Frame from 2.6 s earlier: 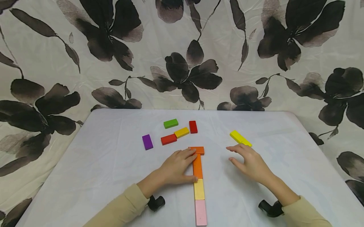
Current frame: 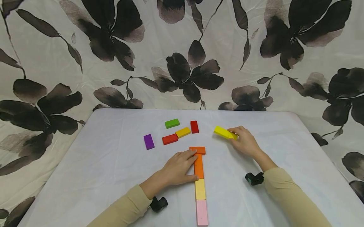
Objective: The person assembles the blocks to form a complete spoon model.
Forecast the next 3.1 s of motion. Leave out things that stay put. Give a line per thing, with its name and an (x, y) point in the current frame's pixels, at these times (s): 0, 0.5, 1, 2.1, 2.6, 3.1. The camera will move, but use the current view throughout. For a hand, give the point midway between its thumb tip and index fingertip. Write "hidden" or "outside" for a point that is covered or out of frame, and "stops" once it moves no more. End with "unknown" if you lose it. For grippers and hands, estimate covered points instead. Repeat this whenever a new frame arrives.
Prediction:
long bright yellow block: (225, 134) (211, 135) (202, 139) (196, 145) stops
right hand: (221, 134) (206, 136) (198, 138) (192, 144) stops

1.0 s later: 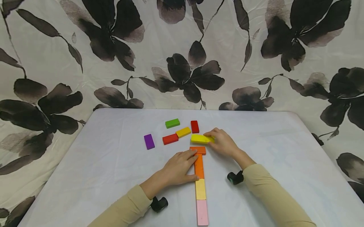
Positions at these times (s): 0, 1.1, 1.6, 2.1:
long bright yellow block: (202, 139) (196, 146) stops
right hand: (198, 139) (192, 144) stops

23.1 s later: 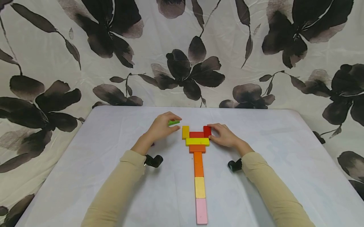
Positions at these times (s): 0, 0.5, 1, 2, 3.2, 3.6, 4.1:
left hand: (173, 123) (155, 127) (141, 134) stops

